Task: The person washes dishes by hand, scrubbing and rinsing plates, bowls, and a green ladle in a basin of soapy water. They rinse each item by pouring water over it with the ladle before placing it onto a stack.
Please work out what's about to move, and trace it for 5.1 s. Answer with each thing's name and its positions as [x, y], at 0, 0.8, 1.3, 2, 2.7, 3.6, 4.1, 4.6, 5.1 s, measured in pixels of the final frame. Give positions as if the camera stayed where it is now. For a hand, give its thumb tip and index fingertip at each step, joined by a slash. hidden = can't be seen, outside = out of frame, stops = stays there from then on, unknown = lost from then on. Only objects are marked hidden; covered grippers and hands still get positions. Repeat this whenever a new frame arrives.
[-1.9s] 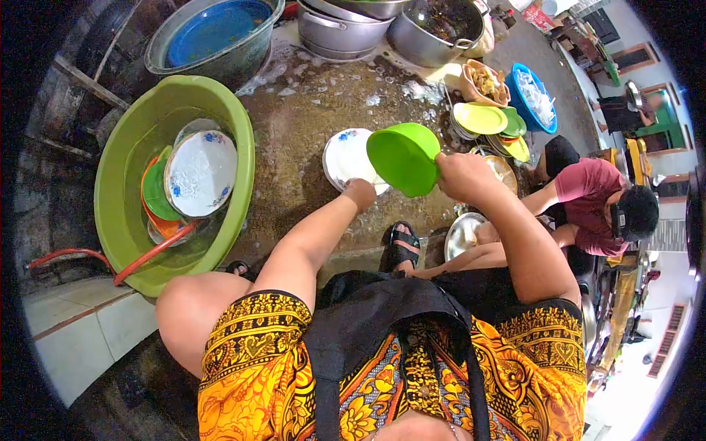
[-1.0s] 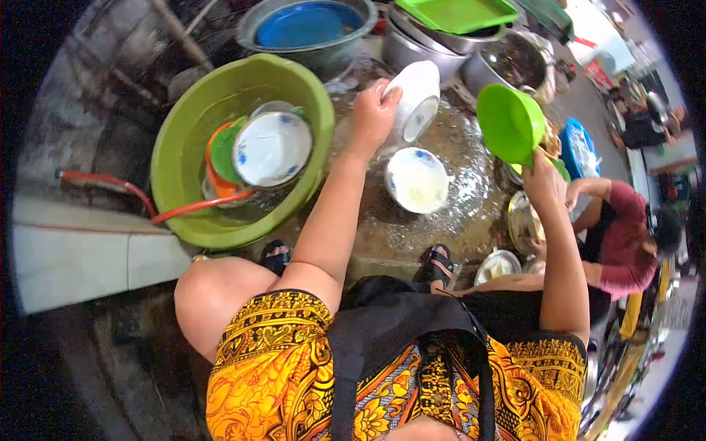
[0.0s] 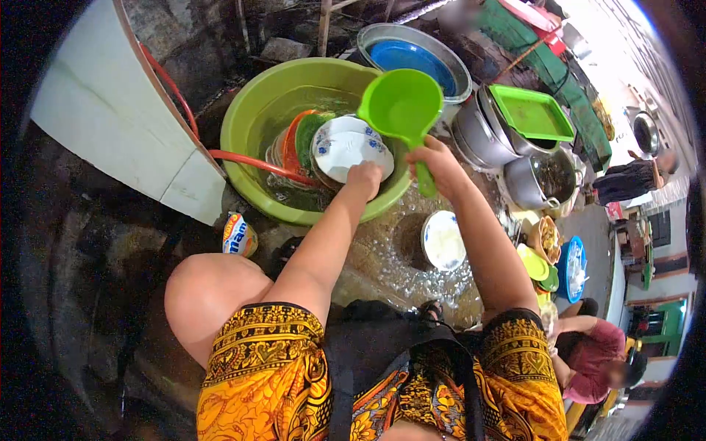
green plastic ladle: [404, 108] [305, 95] [303, 109] [467, 148] [486, 276] [517, 259] [527, 256] [535, 258] [520, 253]
white bowl with blue flowers: [445, 240] [445, 240] [445, 240] [445, 240] [446, 237] [459, 243] [495, 166] [386, 147] [374, 151]
left hand: [375, 177]/[377, 177] [375, 168]/[378, 150] [349, 154]/[354, 144] [402, 157]/[398, 156] [432, 269]/[432, 265] [476, 246]/[477, 244] [493, 154]/[486, 146] [405, 141]/[400, 141] [451, 173]/[445, 171]
right hand: [412, 151]/[412, 148] [305, 122]/[311, 128] [316, 123]/[316, 129] [500, 198]/[489, 184] [503, 316]/[500, 304] [527, 300]/[527, 289] [535, 290]/[532, 288] [535, 291]/[532, 286] [527, 289]/[527, 280]

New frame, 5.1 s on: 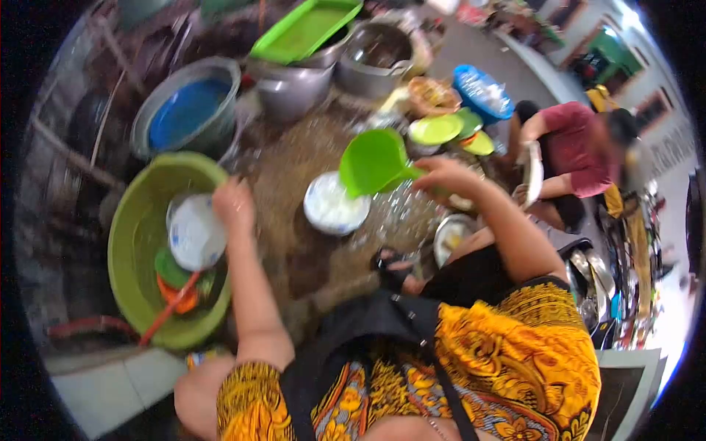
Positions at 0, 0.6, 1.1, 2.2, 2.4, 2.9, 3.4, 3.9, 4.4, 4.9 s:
green plastic ladle: [375, 164] [377, 195] [374, 178] [242, 143] [168, 184] [134, 229] [144, 243] [124, 228] [293, 158] [379, 203]
white bowl with blue flowers: [336, 202] [334, 200] [338, 200] [169, 234] [178, 241] [185, 244] [195, 246] [198, 237] [199, 234] [199, 231]
left hand: [245, 183]/[242, 184] [341, 237]/[341, 233] [356, 227]/[359, 223] [183, 218]/[181, 214] [195, 225]/[194, 218] [217, 222]/[204, 217] [220, 230]/[203, 226] [203, 238]/[186, 233] [221, 209]/[217, 212] [334, 226]/[332, 222]
right hand: [415, 189]/[414, 175] [420, 209]/[414, 200] [424, 204]/[413, 184] [311, 185]/[294, 153] [229, 213]/[213, 183] [149, 245]/[159, 239] [162, 254]/[165, 252] [151, 213]/[154, 220] [356, 179]/[349, 167] [433, 224]/[422, 210]

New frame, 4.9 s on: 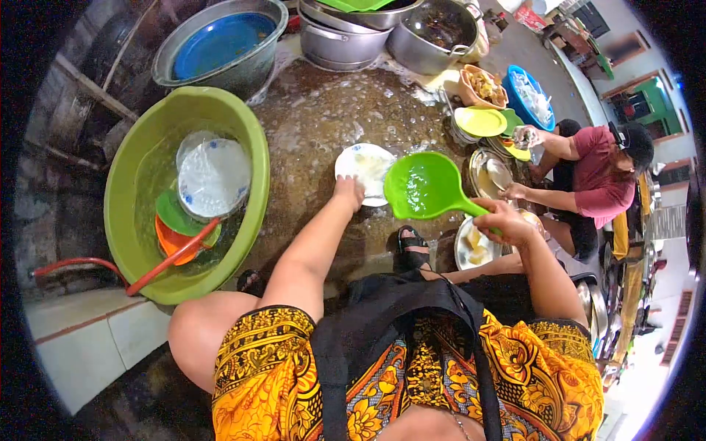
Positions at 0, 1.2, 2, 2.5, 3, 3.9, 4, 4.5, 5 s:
green plastic ladle: [426, 186] [463, 159] [454, 152] [430, 165] [427, 153] [202, 132] [171, 141] [150, 165] [138, 176]
white bowl with blue flowers: [366, 173] [265, 84] [203, 185] stops
small white bowl with red motif: hidden [400, 166] [400, 166] [368, 159] [385, 187] [180, 192] [185, 191] [204, 165] [200, 181]
left hand: [361, 194]/[359, 190] [263, 93]/[252, 82] [290, 124]/[284, 123] [358, 188]/[357, 183] [384, 177]/[380, 179] [218, 185]/[218, 182] [222, 182]/[224, 177] [235, 184]/[227, 174] [229, 185]/[229, 183]
right hand: [478, 223]/[467, 205] [487, 191]/[485, 188] [479, 189]/[475, 181] [459, 195]/[454, 182] [454, 193]/[453, 179] [267, 177]/[257, 138] [214, 170]/[212, 139] [170, 185]/[173, 178] [161, 165]/[163, 168]

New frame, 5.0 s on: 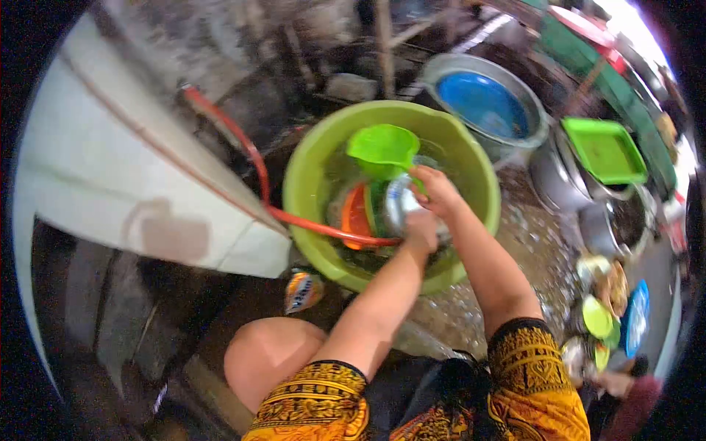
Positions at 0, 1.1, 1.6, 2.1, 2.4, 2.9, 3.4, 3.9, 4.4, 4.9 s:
green plastic ladle: [385, 152] [591, 304] [589, 321] [602, 331] [613, 334] [616, 339] [604, 326] [567, 323] [524, 318] [524, 318]
small white bowl with red motif: [417, 204] [452, 216] stops
metal bowl of soapy sponges: [558, 418] [558, 418] [558, 418] [558, 418] [558, 418] [558, 418] [558, 418] [558, 418] [558, 418] [518, 421]
left hand: [431, 227]/[431, 224] [487, 259]/[487, 228] [487, 258]/[493, 231] [486, 257]/[492, 229] [485, 257]/[494, 230] [485, 258]/[491, 231] [485, 257]/[492, 231] [486, 256]/[493, 231] [482, 253]/[487, 228] [480, 250]/[484, 225]
right hand: [414, 169]/[410, 169] [589, 329]/[586, 326] [589, 337]/[585, 336] [600, 346]/[597, 346] [611, 347]/[607, 346] [611, 353]/[608, 351] [600, 346]/[598, 344] [562, 346]/[559, 341] [540, 352]/[540, 349] [524, 390]/[522, 396]

